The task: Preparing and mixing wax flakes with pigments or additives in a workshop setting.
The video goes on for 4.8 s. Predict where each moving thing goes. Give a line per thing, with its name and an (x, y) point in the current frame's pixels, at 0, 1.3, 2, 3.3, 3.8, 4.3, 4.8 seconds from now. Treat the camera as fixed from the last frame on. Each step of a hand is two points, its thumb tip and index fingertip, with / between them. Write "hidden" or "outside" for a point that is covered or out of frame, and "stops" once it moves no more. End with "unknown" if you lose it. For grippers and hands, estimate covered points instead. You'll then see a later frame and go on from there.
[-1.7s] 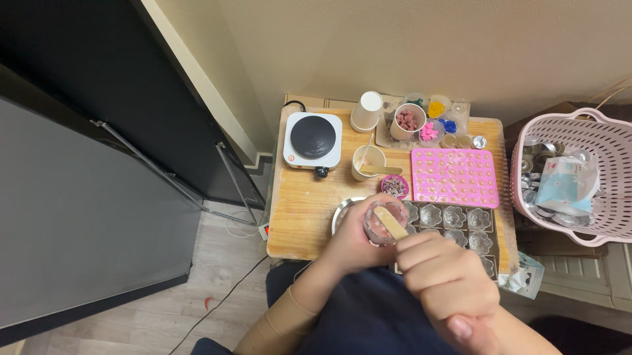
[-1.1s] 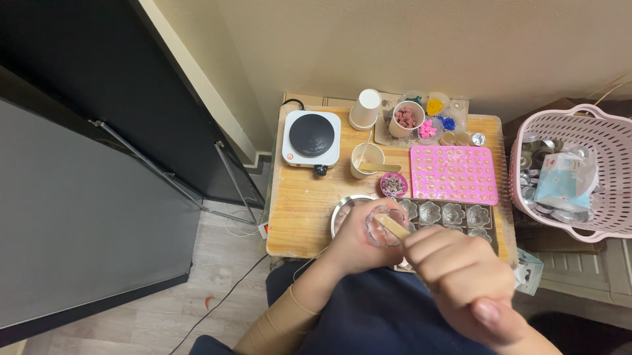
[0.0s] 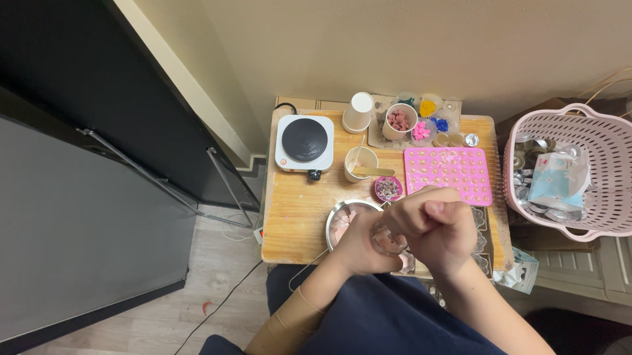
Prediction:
flower-shaped glass candle holder: (388, 238) (388, 231) (387, 226) (381, 222) (359, 222) (368, 223) (360, 222)
flat wooden stick: (380, 230) (401, 236) (404, 235) (398, 206) (384, 206) (380, 228) (379, 234)
left hand: (401, 257)/(399, 237) (395, 264)/(404, 237) (411, 257)/(401, 215) (394, 248)/(397, 220) (360, 237)/(364, 212) (350, 234)/(359, 218) (340, 227)/(352, 211)
right hand: (439, 204)/(440, 229) (520, 347)/(493, 319) (552, 335)/(508, 313) (475, 154)/(453, 203) (413, 187)/(393, 198) (399, 237)/(385, 230) (396, 246)/(390, 236)

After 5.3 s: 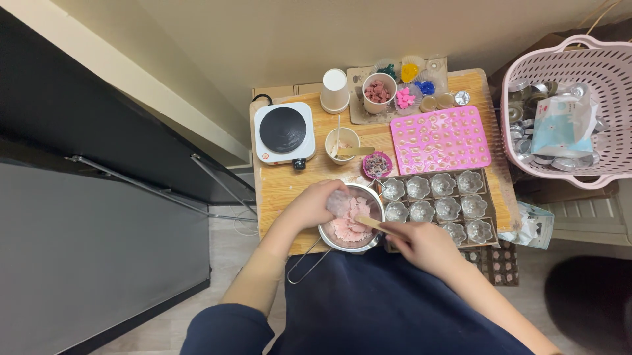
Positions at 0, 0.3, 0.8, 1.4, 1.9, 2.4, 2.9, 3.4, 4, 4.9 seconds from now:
flower-shaped glass candle holder: (339, 203) (342, 202) (349, 206) (351, 208) (351, 204) (327, 196) (328, 198) (327, 197) (331, 197) (340, 201)
flat wooden stick: (373, 224) (371, 211) (364, 208) (360, 216) (364, 214) (363, 223) (368, 225) (373, 204) stops
left hand: (333, 215)/(345, 193) (340, 219)/(351, 196) (347, 224)/(356, 199) (349, 224)/(354, 199) (356, 226)/(358, 198) (331, 212)/(337, 188) (335, 214)/(338, 192) (336, 214)/(338, 192) (344, 215)/(344, 191) (355, 214)/(346, 189)
right hand: (389, 240)/(381, 225) (398, 228)/(387, 211) (387, 225)/(372, 206) (380, 226)/(370, 212) (387, 223)/(374, 216) (383, 233)/(372, 219) (401, 242)/(377, 225) (407, 224)/(394, 208) (396, 231)/(384, 213) (409, 216)/(406, 205)

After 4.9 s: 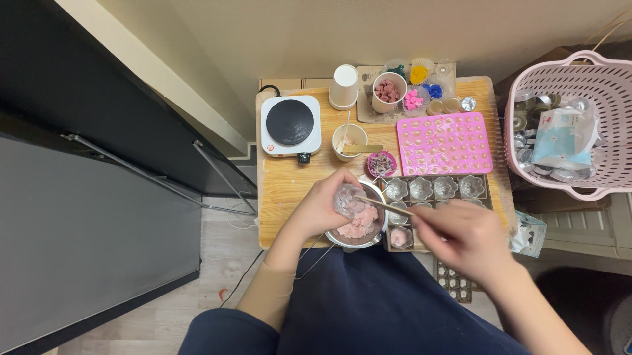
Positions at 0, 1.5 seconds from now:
flat wooden stick: (385, 206) (368, 215)
right hand: (419, 219)/(417, 208) (395, 233)/(386, 215)

